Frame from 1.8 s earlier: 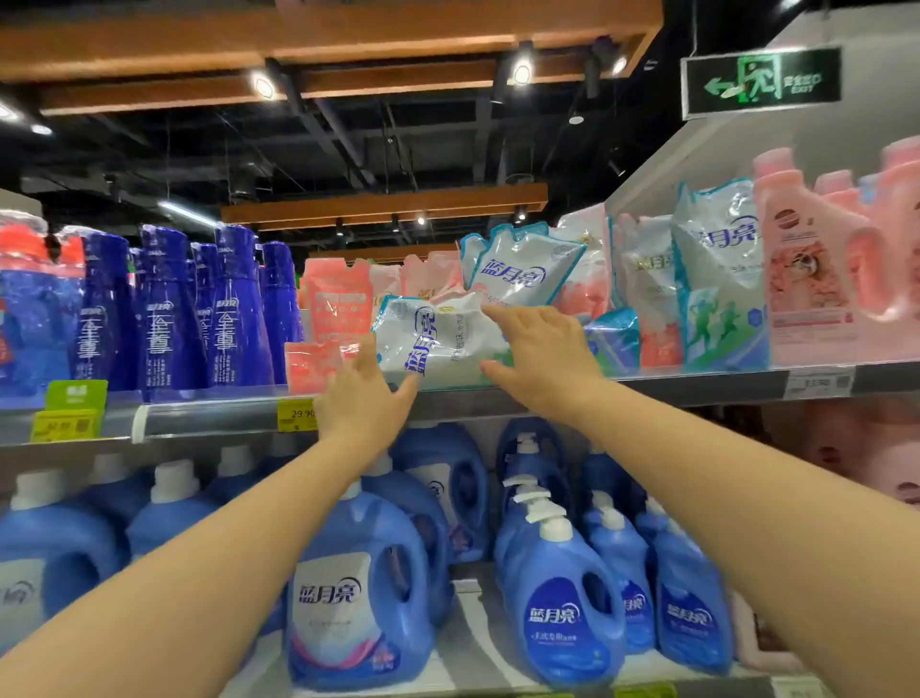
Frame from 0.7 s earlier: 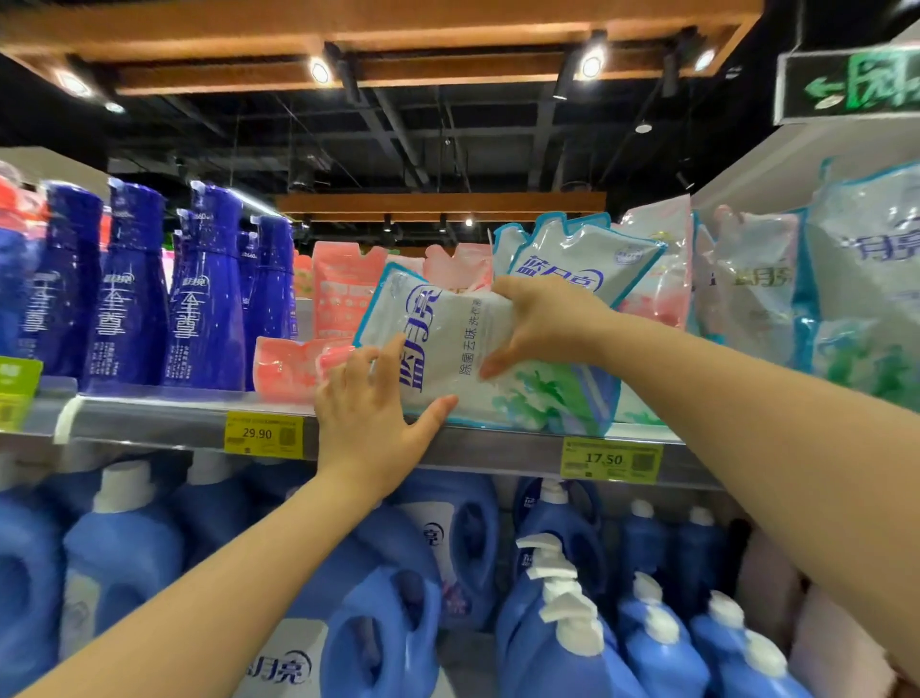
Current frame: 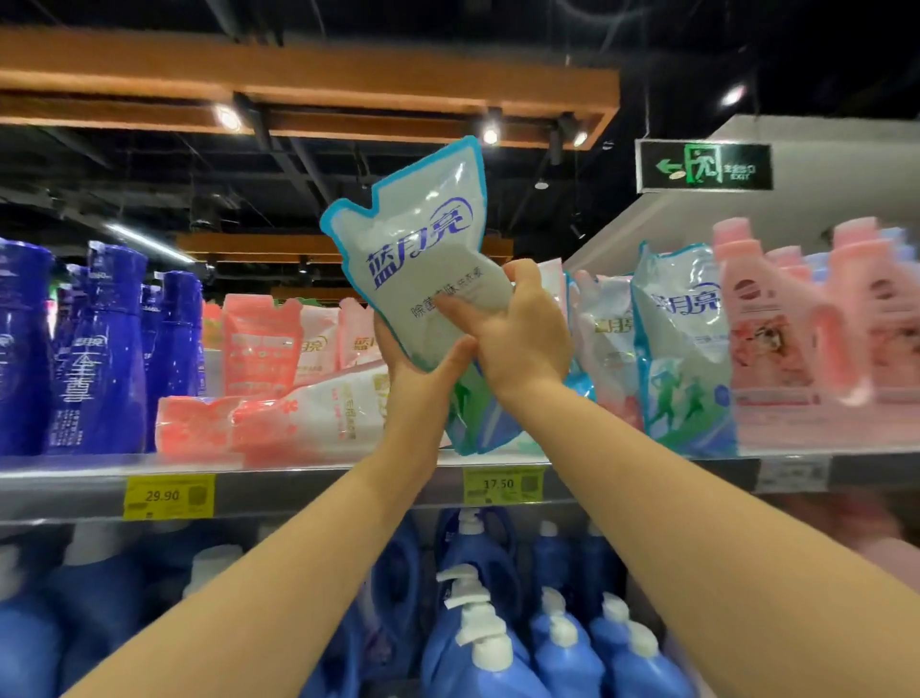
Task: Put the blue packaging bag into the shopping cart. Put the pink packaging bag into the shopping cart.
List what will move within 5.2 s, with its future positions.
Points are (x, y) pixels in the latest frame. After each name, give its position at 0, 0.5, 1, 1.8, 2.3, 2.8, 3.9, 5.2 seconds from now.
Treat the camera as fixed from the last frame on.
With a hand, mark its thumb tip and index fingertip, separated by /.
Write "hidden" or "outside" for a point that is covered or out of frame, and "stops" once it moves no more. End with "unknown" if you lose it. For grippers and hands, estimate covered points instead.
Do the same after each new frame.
blue and white detergent pouch: (448, 295) (533, 354) hidden hidden hidden hidden hidden hidden
left hand: (481, 337)/(402, 298) (516, 358)/(468, 318) unknown
right hand: (434, 287)/(485, 277) (527, 342)/(571, 330) unknown

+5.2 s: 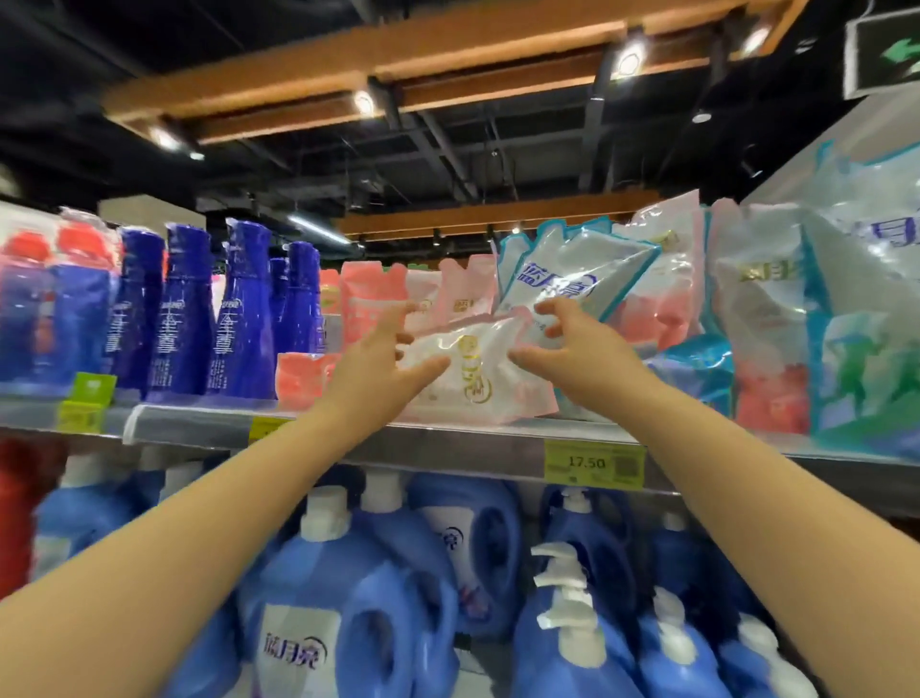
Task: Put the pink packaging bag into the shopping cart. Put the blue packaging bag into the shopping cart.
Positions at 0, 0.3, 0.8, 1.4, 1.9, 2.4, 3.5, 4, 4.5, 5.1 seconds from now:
pink and white detergent pouch: (460, 374) (452, 374) (433, 312) (464, 287) (546, 269) hidden hidden hidden hidden hidden
left hand: (450, 351)/(423, 296) (451, 366)/(426, 288) (434, 310)/(430, 288) (468, 276)/(465, 269) (550, 263)/(544, 245) unknown
right hand: (509, 342)/(528, 300) (518, 375)/(542, 346) (519, 231)/(509, 233) (587, 214)/(616, 194) (625, 279)/(642, 281) unknown

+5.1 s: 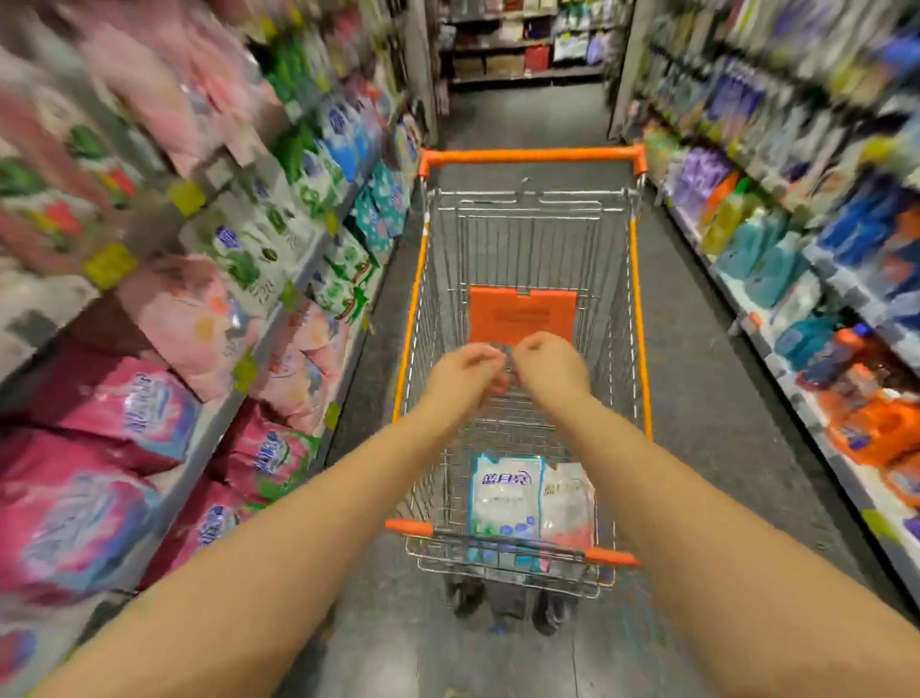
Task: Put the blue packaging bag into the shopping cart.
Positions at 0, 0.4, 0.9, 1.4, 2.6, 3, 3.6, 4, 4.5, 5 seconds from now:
blue and white detergent pouch: hidden hidden hidden hidden hidden hidden hidden outside (510, 394) (478, 483)
right hand: (526, 344)/(517, 349) outside unknown

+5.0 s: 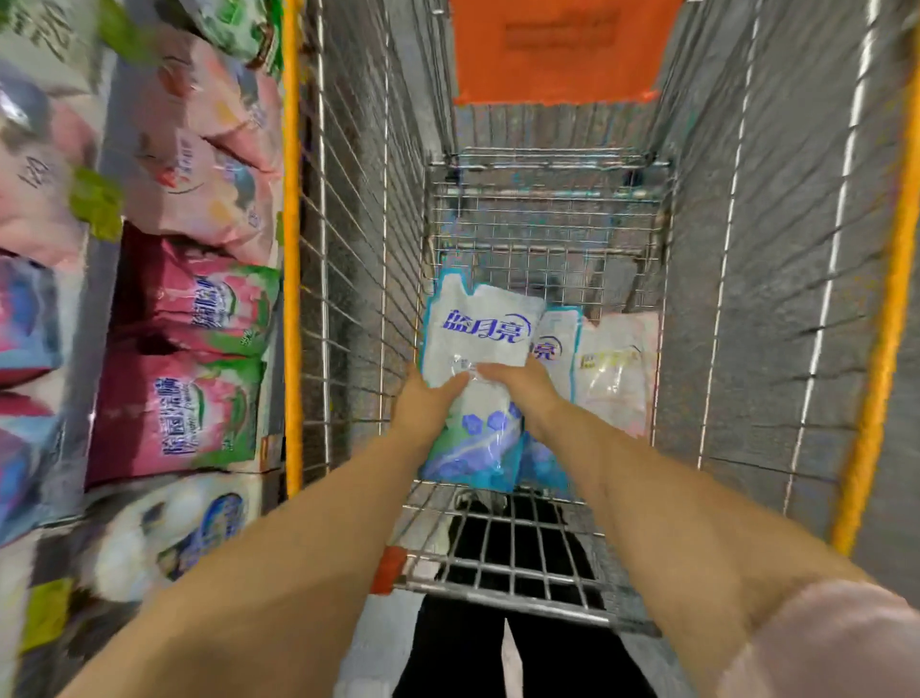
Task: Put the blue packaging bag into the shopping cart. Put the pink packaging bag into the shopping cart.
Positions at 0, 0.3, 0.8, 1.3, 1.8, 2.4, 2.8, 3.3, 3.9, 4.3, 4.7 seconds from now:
blue and white detergent pouch: (480, 381) (468, 397) (468, 388) (459, 387) stops
left hand: (466, 377)/(443, 366) (451, 404)/(436, 391) (468, 379)/(454, 363) (371, 389)/(387, 350) unknown
right hand: (476, 377)/(479, 358) (468, 400)/(469, 383) (481, 388)/(504, 375) (382, 405)/(352, 420) unknown

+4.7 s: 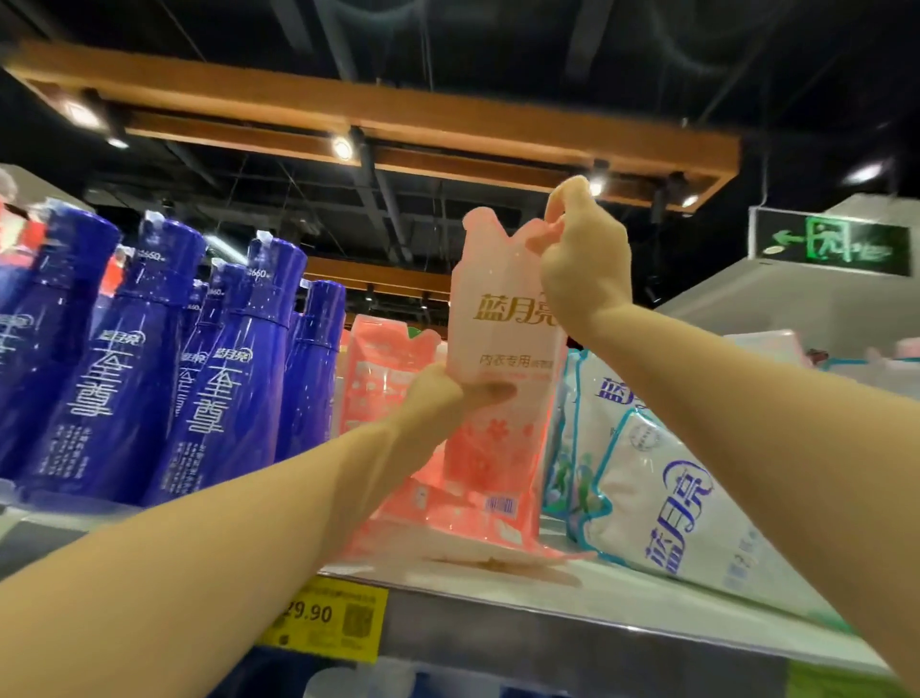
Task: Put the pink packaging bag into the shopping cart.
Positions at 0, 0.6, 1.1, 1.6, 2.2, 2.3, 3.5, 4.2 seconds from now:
pink and white detergent pouch: (503, 367) outside hidden hidden hidden hidden hidden hidden
left hand: (512, 392)/(501, 359) outside unknown
right hand: (552, 217)/(549, 215) outside unknown

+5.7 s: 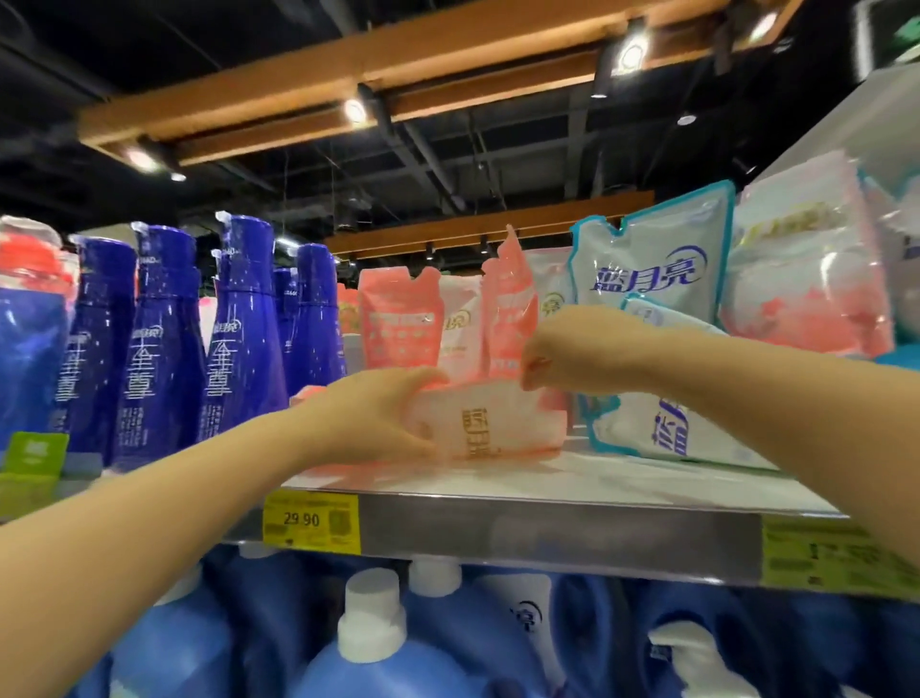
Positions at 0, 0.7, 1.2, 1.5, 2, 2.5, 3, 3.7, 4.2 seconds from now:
pink and white detergent pouch: (453, 425) (432, 245) (808, 280) hidden hidden hidden hidden hidden hidden
left hand: (454, 449)/(462, 371) (428, 246)/(403, 224) (881, 246)/(758, 198) unknown
right hand: (511, 380)/(514, 380) (455, 166)/(523, 86) (774, 358)/outside unknown

